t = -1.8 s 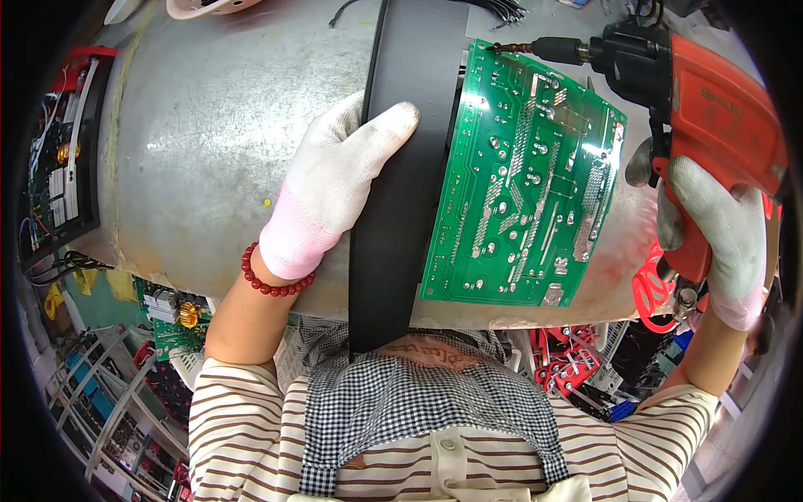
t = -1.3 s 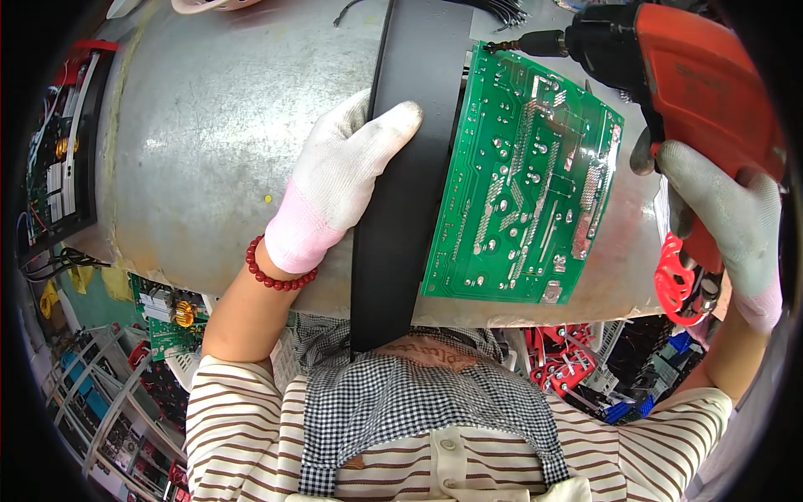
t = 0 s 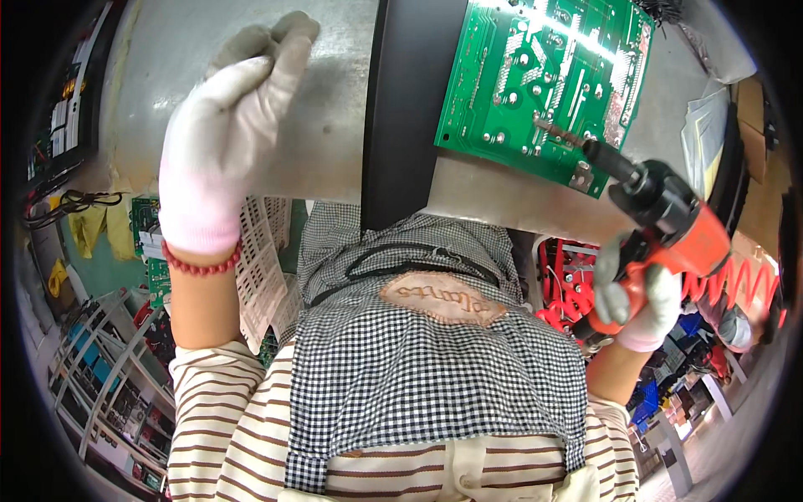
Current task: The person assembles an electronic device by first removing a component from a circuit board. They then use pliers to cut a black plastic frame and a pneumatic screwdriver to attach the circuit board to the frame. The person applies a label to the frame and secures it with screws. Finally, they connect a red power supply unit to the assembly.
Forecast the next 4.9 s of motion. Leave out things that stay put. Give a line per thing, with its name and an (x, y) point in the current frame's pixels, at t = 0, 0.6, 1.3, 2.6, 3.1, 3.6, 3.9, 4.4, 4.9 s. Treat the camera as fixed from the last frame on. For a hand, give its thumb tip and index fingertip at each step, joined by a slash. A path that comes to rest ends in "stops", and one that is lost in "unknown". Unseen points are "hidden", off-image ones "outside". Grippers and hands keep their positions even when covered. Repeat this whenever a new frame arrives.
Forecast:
red pneumatic screwdriver: (671, 238) (639, 231) (628, 228) (669, 162) (650, 111) (669, 121) (684, 197) (681, 184) (658, 144)
green circuit board with black panel: (508, 73) (508, 73) (508, 73) (508, 73) (487, 85) (485, 84) (499, 84) (500, 77) (507, 63)
left hand: (249, 48)/(280, 26) (282, 70)/(296, 42) (331, 59)/(333, 44) (356, 62)/(363, 50) (438, 135)/(444, 148) (428, 125)/(445, 143) (425, 105)/(448, 132) (430, 100)/(451, 119) (447, 97)/(468, 116)
right hand: (673, 263)/(623, 234) (624, 269)/(596, 213) (607, 264)/(580, 208) (647, 183)/(602, 157) (629, 112)/(594, 90) (648, 130)/(613, 106) (633, 242)/(635, 218) (640, 237)/(646, 193) (634, 220)/(638, 153)

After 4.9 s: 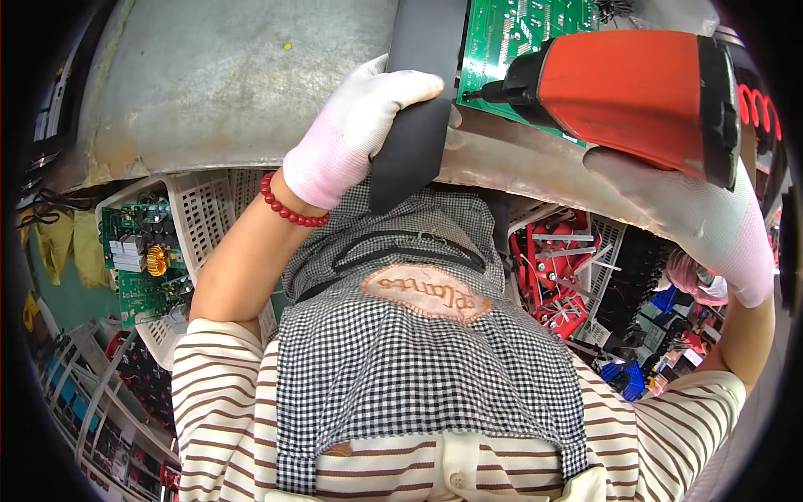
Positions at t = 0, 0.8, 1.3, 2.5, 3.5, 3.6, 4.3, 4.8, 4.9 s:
red pneumatic screwdriver: (621, 98) (660, 137) (689, 121) (637, 113) stops
green circuit board with black panel: (492, 44) (487, 46) (491, 49) outside (227, 14) stops
black metal casing with fan grille: hidden hidden hidden hidden (454, 354) (454, 354) (466, 334) (533, 367) (551, 370)
left hand: (436, 77)/(451, 97) (446, 74)/(448, 58) (421, 42)/(443, 60) outside (604, 243)/(640, 232) (602, 247)/(638, 235) (527, 233)/(560, 205) (398, 80)/(402, 32) (374, 67)/(373, 29)
right hand: (612, 160)/(606, 108) (646, 211)/(641, 162) (677, 125)/(660, 129) (481, 237)/(447, 214) (490, 346)/(489, 345) (483, 347)/(482, 345) (463, 336)/(469, 343) (546, 366)/(552, 355) (571, 361)/(579, 347)

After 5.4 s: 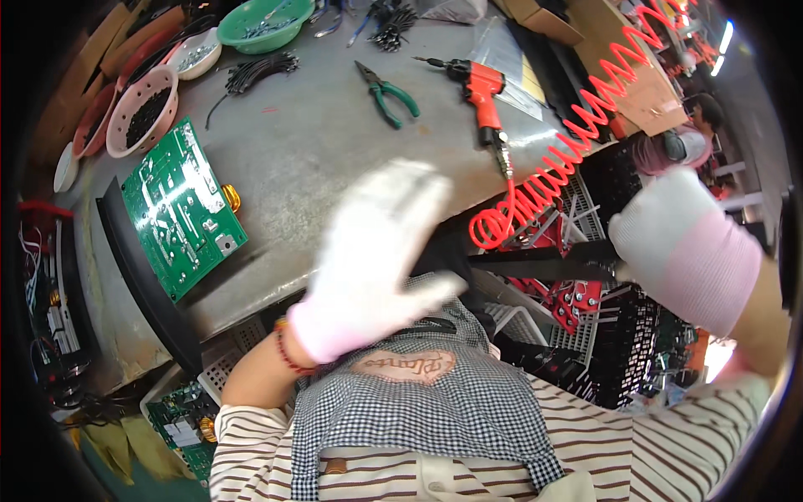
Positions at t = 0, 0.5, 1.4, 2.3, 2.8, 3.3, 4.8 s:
black metal casing with fan grille: (546, 264) (483, 124) (354, 143) (364, 134) (380, 147) (410, 122) (410, 122)
sheet of silver labels with yellow backing: (508, 60) (508, 60) (508, 60) (518, 67) (553, 75) (370, 192) (399, 206)
silver specification label: hidden hidden hidden hidden hidden (303, 124) (358, 164)
left hand: (447, 280)/(438, 182) (415, 106)/(415, 93) (311, 148)/(326, 147) (321, 141)/(336, 141) (353, 154)/(318, 132) (314, 134)/(328, 132) (366, 149)/(383, 143)
right hand: (631, 276)/(648, 248) outside (509, 82)/(540, 78) (534, 72)/(532, 70) (578, 108)/(575, 93) (422, 328)/(398, 306) (410, 153)/(409, 124)

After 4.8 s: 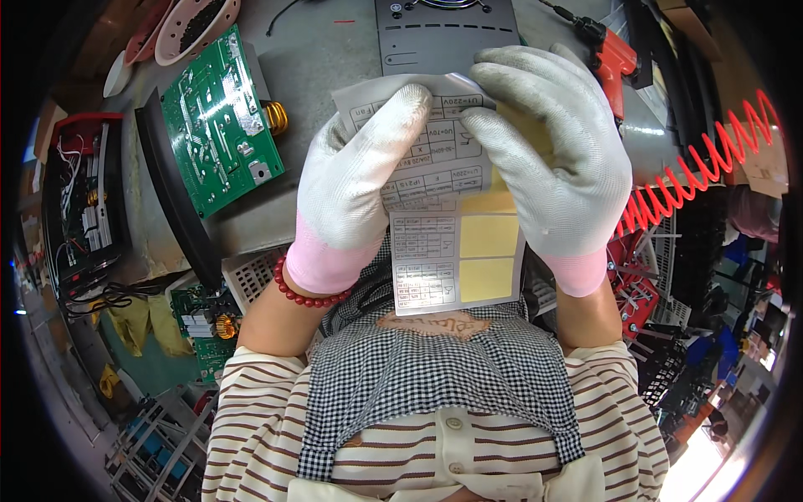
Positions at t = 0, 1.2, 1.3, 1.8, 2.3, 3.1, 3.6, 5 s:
sheet of silver labels with yellow backing: (454, 188) (444, 165) (436, 143) (450, 155) (449, 151) (455, 158) (446, 176) (129, 287)
silver specification label: (408, 115) hidden hidden (384, 56) (407, 65) (402, 78) (409, 113) (471, 123)
left hand: (420, 99)/(451, 90) (439, 143)/(442, 103) (401, 112)/(396, 92) (413, 120)/(418, 103) (428, 136)/(431, 118) (429, 84)/(442, 58) (418, 95)/(419, 72) (155, 155)/(158, 170)
right hand: (488, 114)/(494, 73) (478, 188)/(469, 171) (496, 235)/(485, 228) (463, 54)/outside (459, 60)/(482, 4) (472, 74)/(468, 42) (422, 161)/(422, 146) (494, 113)/(500, 101)

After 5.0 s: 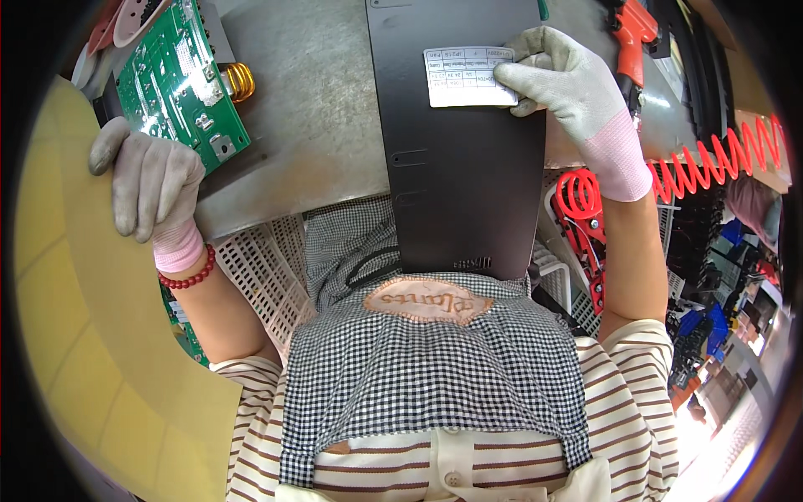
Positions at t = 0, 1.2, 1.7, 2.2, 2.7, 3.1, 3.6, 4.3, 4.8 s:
black metal casing with fan grille: (462, 132) (462, 132) (462, 132) (462, 132) (452, 47) (494, 40) (736, 191) (231, 63) (455, 71)
sheet of silver labels with yellow backing: (94, 314) (93, 310) (273, 140) outside (651, 25) (685, 72) stops
silver specification label: (470, 77) (458, 76) (456, 78) (464, 76) (464, 76) (511, 104) (650, 406) (296, 101) (494, 84)
left hand: (96, 157)/(100, 174) (104, 173)/(113, 186) (122, 71)/(148, 53) outside (406, 38)/(408, 27) (487, 61)/(480, 31) (569, 359)/(604, 169) unknown
right hand: (502, 66)/(507, 53) (538, 62)/(508, 35) (626, 67)/(528, 45) (705, 54)/(684, 31) (688, 72)/(704, 75) unknown

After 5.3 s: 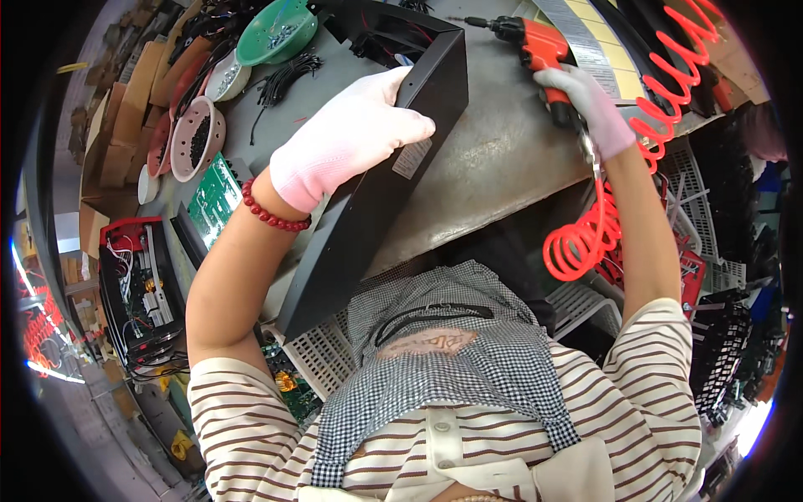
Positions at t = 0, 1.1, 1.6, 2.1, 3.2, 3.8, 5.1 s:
red pneumatic screwdriver: (545, 53) (591, 137) (570, 126) (544, 238) (500, 285) (474, 249) (568, 78)
black metal casing with fan grille: (386, 176) (392, 171) (389, 175) (379, 178) (361, 201) (358, 199) (371, 173)
silver specification label: (412, 156) (411, 153) (410, 154) (414, 111) (403, 118) (403, 112) (408, 128)
left hand: (429, 123)/(438, 106) (418, 132)/(421, 124) (420, 131)/(423, 122) (380, 179)/(373, 143) (351, 250)/(352, 243) (341, 237)/(342, 232) (306, 230)/(343, 217)
right hand: (542, 79)/(543, 87) (552, 166)/(541, 152) (535, 153)/(526, 172) (537, 260)/(522, 227) (498, 275)/(487, 268) (456, 265)/(457, 267) (563, 61)/(550, 70)

